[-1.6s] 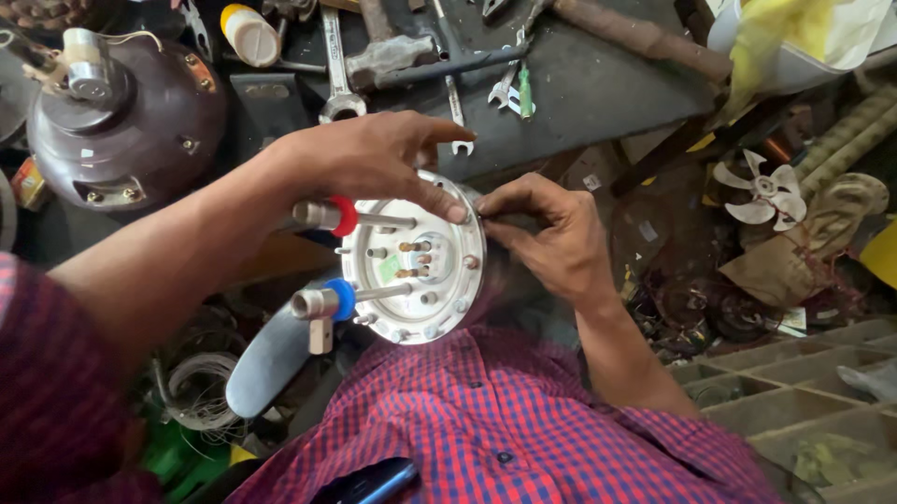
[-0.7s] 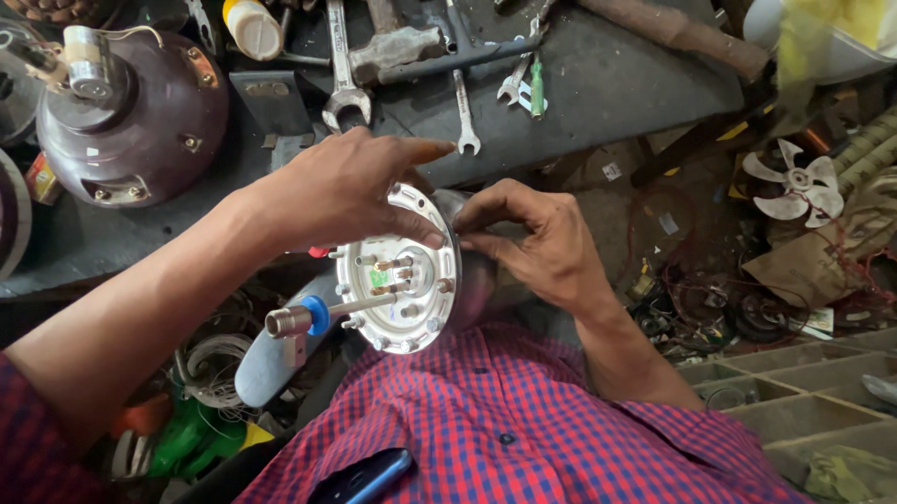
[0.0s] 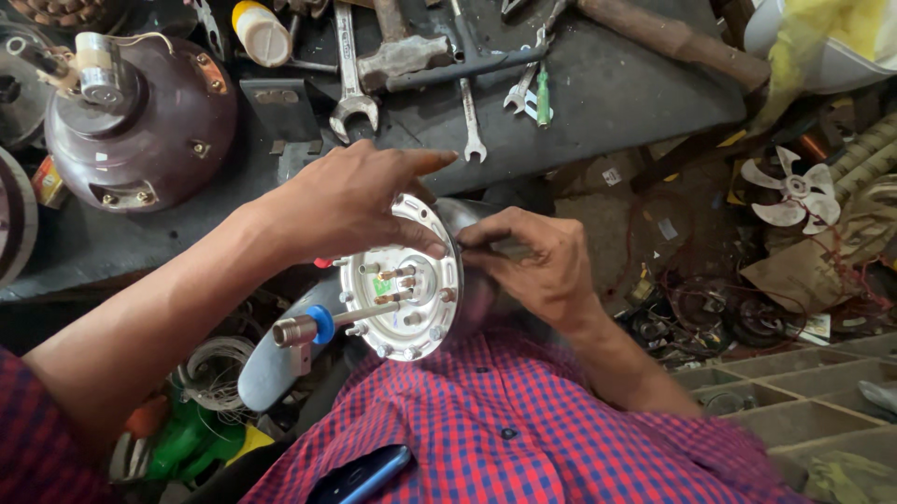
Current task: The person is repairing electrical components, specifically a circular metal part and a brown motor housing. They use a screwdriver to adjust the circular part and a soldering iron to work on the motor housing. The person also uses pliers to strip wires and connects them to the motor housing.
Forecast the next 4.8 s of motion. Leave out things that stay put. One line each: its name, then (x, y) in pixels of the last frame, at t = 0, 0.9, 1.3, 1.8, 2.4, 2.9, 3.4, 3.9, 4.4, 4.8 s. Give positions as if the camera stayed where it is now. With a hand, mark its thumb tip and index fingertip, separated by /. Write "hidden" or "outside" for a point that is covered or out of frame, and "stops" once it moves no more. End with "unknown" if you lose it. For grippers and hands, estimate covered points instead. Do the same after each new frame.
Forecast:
right hand: (464, 257)/(470, 233) (466, 261)/(473, 241) (462, 252)/(466, 236) (462, 254)/(468, 235) (465, 250)/(461, 226) (459, 252)/(450, 212) (455, 251)/(441, 202) (468, 261)/(440, 215) (456, 251)/(441, 204) (463, 220)/(448, 174)

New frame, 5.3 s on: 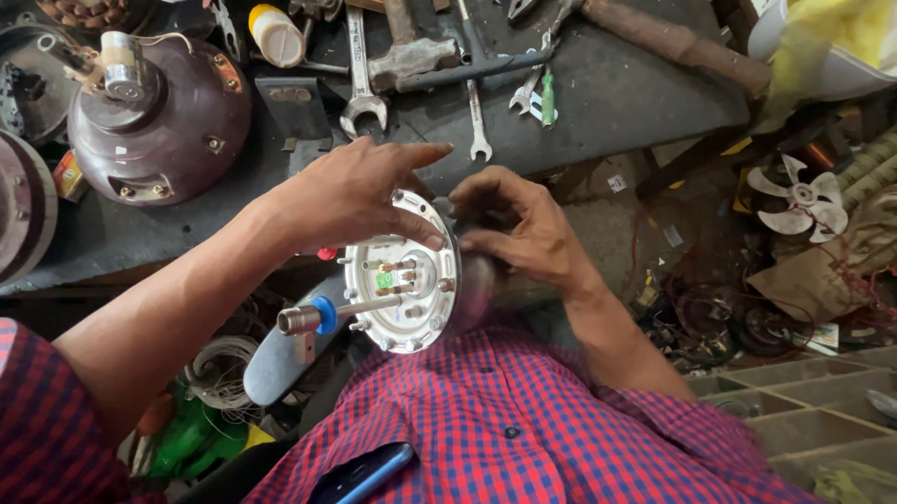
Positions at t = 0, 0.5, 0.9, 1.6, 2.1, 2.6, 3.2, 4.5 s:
steel heater tank with round flange and red and blue pipes: (402, 273) (402, 273) (404, 273) (401, 275) (403, 286) (403, 288) stops
right hand: (463, 246)/(458, 201) (458, 258)/(460, 230) (465, 246)/(459, 228) (457, 244)/(452, 228) (458, 258)/(455, 233) (460, 252)/(455, 239) (457, 268)/(457, 240) (460, 261)/(457, 240)

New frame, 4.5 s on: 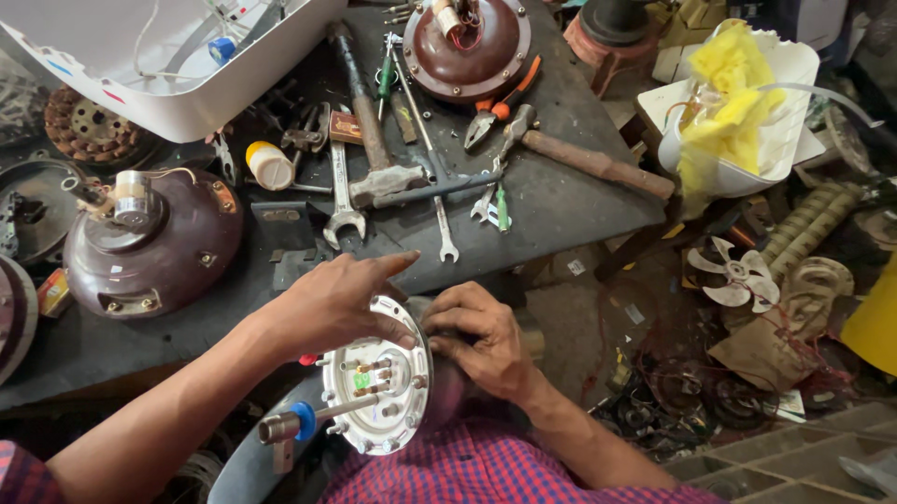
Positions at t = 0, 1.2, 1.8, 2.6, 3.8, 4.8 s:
steel heater tank with round flange and red and blue pipes: (380, 378) (377, 377) (378, 377) (381, 373) (438, 365) (486, 342)
T-handle socket wrench: (439, 174) (439, 174) (430, 154) (452, 110) (444, 200) (444, 200)
left hand: (409, 347)/(417, 247) (409, 347)/(417, 244) (411, 346)/(414, 253) (413, 339)/(414, 253) (495, 328)/(465, 297) (502, 271)/(476, 258)
right hand: (430, 345)/(426, 326) (429, 343)/(425, 323) (394, 212)/(372, 162) (451, 127)/(450, 110) (445, 129)/(431, 109) (511, 213)/(495, 203)

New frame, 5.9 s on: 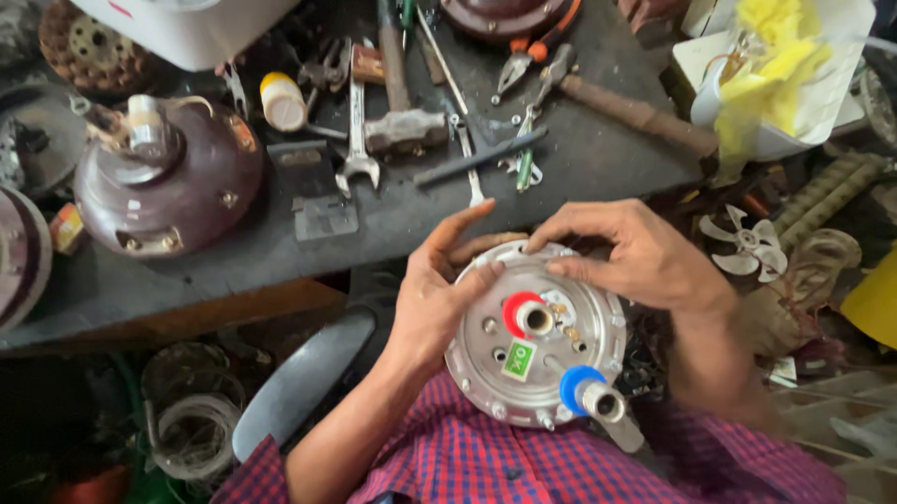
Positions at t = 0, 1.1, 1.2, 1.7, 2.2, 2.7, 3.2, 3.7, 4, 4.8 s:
steel heater tank with round flange and red and blue pipes: (535, 333) (498, 300) (494, 291) (501, 278) (501, 273) (499, 277) (498, 273) (496, 275) stops
white plastic tub-shaped casing: (189, 17) (189, 17) outside outside outside outside stops
red-handled screwdriver: hidden hidden outside outside outside outside (148, 7) outside outside (229, 31)
left hand: (503, 267)/(492, 203) (461, 268)/(457, 208) (461, 268)/(458, 211) (472, 261)/(480, 209) (473, 255)/(482, 204) (475, 257)/(485, 209) (474, 256)/(483, 204) (475, 258)/(486, 206) (472, 257)/(484, 204) (479, 265)/(492, 210)
right hand: (553, 276)/(535, 249) (291, 2)/outside (271, 8)/outside (305, 42)/(270, 31) (314, 43)/(279, 20) (292, 52)/outside (293, 46)/(255, 32) outside outside outside

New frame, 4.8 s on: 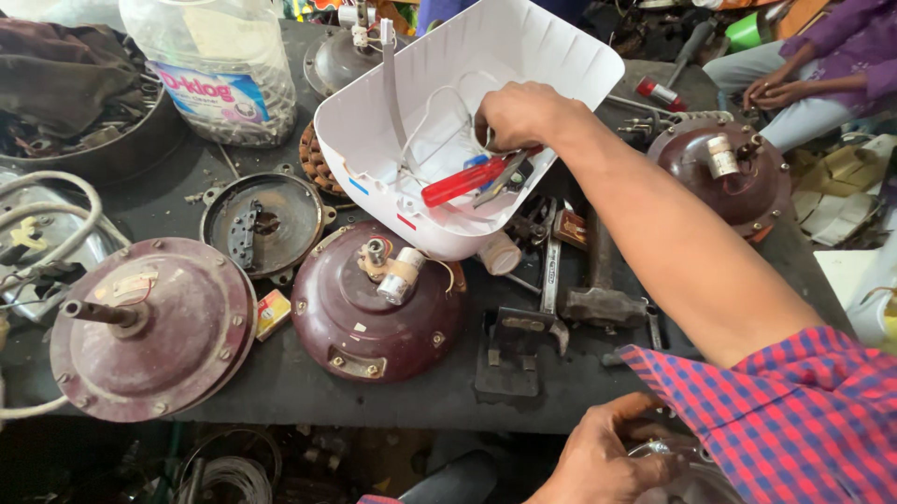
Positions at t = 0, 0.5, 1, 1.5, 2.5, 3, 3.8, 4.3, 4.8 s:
steel heater tank with round flange and red and blue pipes: (684, 483) (688, 486) (716, 501) outside outside outside outside outside outside
small steel bolt: hidden hidden (629, 175) (689, 382) (668, 385) (664, 384) (674, 385) (710, 384) (744, 431)
small steel nut: hidden hidden hidden hidden hidden (793, 355) (838, 377) stops
left hand: (676, 466)/(684, 403) (681, 466)/(690, 408) (688, 434)/(682, 363) (699, 407)/(671, 319) (665, 381)/(642, 313) (664, 382)/(644, 321) (672, 384)/(633, 315) (679, 402)/(660, 345) (699, 447)/(679, 369)
right hand: (503, 148)/(488, 141) (502, 117)/(500, 107) (645, 187)/(641, 166) (710, 381)/(693, 370) (674, 388)/(667, 367) (777, 349)/(782, 332) (694, 404)/(687, 383) (719, 392)/(712, 373) (751, 446)/(737, 420)

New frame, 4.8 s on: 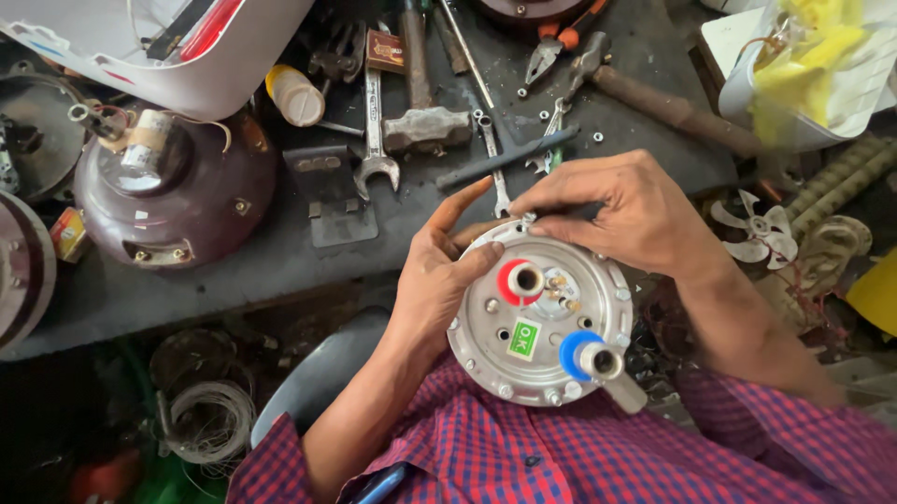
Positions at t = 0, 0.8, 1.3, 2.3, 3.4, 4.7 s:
steel heater tank with round flange and red and blue pipes: (540, 316) (590, 325) (600, 330) (539, 325) (509, 324) (531, 340)
small steel bolt: (528, 220) (562, 242) (579, 245) hidden hidden hidden
left hand: (501, 250)/(489, 181) (548, 265)/(518, 184) (563, 276)/(517, 184) (533, 250)/(526, 199) (499, 249)/(458, 180) (517, 264)/(464, 185)
right hand: (536, 232)/(522, 211) (584, 254)/(572, 234) (590, 258)/(566, 235) (588, 136)/(590, 112) (516, 242)/(499, 224) (528, 254)/(482, 219)

